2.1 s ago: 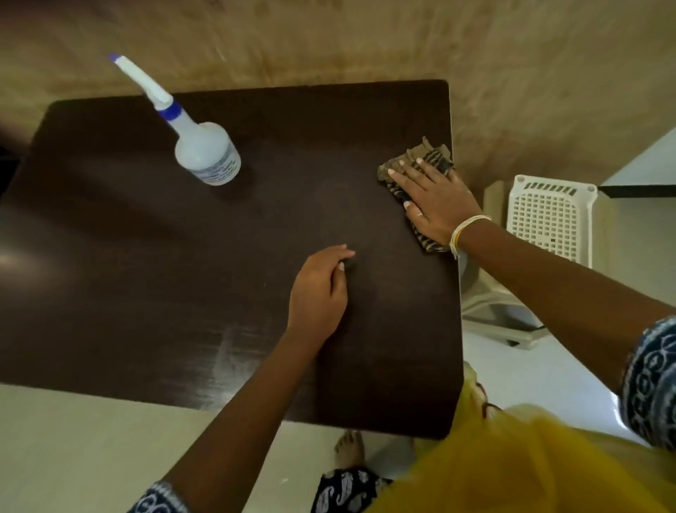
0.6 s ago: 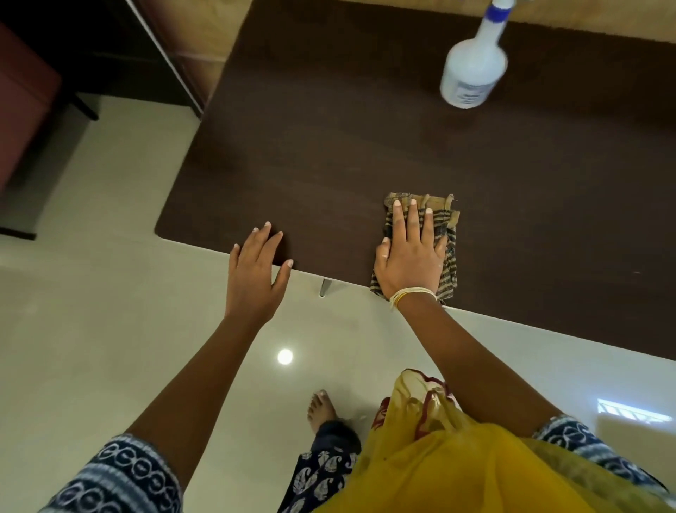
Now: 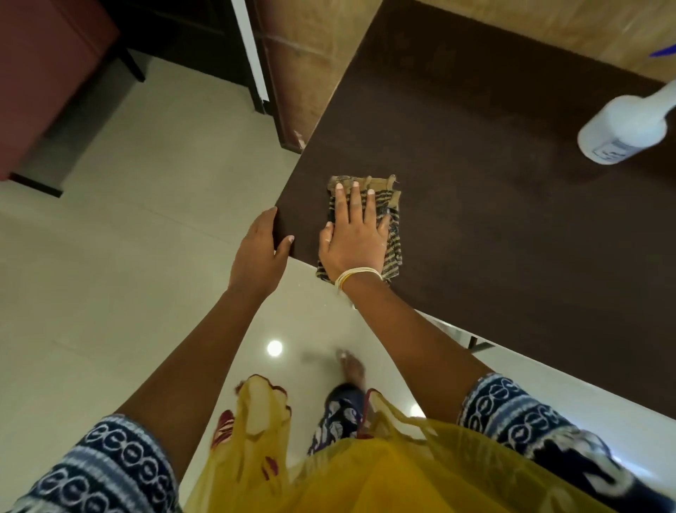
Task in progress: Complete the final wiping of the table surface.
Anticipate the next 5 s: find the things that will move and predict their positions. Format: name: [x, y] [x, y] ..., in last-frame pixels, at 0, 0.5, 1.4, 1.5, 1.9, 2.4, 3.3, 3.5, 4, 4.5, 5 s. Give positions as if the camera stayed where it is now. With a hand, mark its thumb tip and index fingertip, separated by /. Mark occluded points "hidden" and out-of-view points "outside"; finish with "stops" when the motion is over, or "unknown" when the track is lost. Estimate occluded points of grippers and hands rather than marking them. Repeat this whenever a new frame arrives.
striped brown and black rag: [361, 226] [319, 181] [384, 50] [387, 43] [407, 20] [416, 33] [386, 75] [373, 101] [331, 179] [293, 242] [301, 326]
left hand: [284, 232]/[273, 210] [280, 200]/[286, 211] [353, 66]/[356, 68] [358, 58]/[362, 58] [370, 50]/[370, 47] [366, 48]/[366, 49] [341, 88]/[348, 80] [325, 117]/[331, 109] [266, 215]/[281, 213] [244, 257]/[261, 247] [298, 300]/[300, 299]
right hand: [328, 223]/[340, 187] [277, 183]/[289, 188] [349, 45]/[362, 58] [350, 38]/[363, 52] [374, 10]/[384, 17] [395, 9]/[416, 4] [359, 71]/[359, 50] [341, 102]/[341, 87] [294, 186]/[297, 170] [269, 251]/[265, 230] [324, 311]/[309, 297]

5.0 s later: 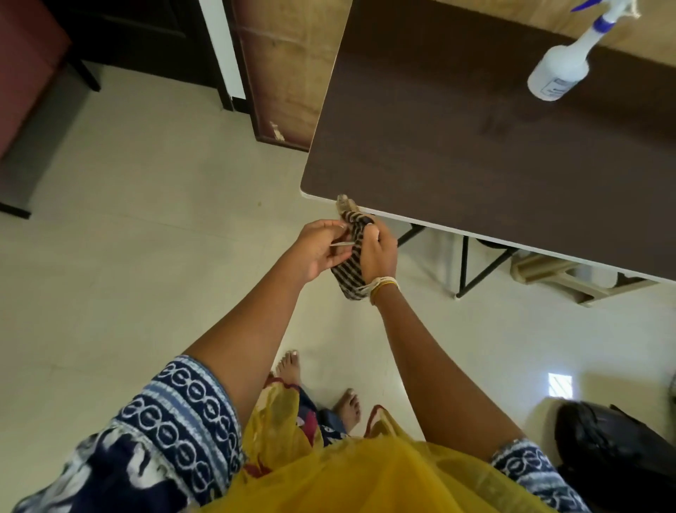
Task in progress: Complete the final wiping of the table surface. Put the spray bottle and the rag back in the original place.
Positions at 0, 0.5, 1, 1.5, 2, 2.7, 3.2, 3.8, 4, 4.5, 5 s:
striped brown and black rag: [352, 250] [399, 212] [441, 182] [512, 170] [515, 167] [510, 159] stops
white spray bottle with blue trigger: [565, 63] [565, 63] [565, 63] [565, 63] [565, 63] [563, 63] [566, 70] outside outside outside outside
left hand: [348, 225]/[349, 225] [421, 180]/[414, 182] [462, 140]/[446, 144] [524, 141]/[496, 135] [502, 151]/[485, 128] [551, 74]/[539, 59] [579, 53]/[571, 30] outside outside outside outside
right hand: [373, 228]/[357, 221] [422, 193]/[393, 192] [459, 170]/[439, 175] [546, 162]/[535, 165] [548, 152]/[547, 154] [573, 64]/[590, 64] [589, 46]/[592, 45] outside outside outside outside

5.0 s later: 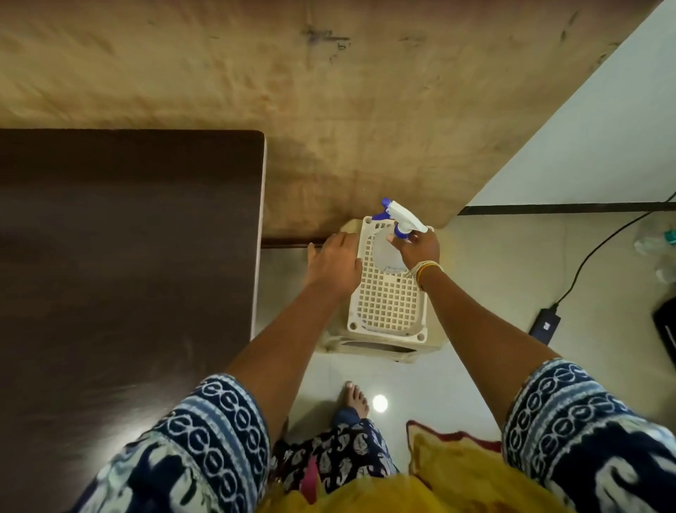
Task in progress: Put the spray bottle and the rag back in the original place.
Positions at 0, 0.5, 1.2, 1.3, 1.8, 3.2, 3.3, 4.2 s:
striped brown and black rag: outside outside outside outside outside [316, 288] [345, 290] [389, 302]
left hand: [356, 257]/[354, 235] [357, 254]/[354, 232] [121, 303]/[112, 264] [44, 330]/[35, 290] outside [300, 278]/[289, 263] [326, 281]/[314, 262] [362, 311]/[363, 275]
right hand: [389, 237]/[403, 230] [390, 245]/[402, 229] [168, 276]/[156, 274] [93, 299]/[82, 301] outside [344, 266]/[339, 262] [369, 270]/[364, 267] [416, 295]/[423, 278]

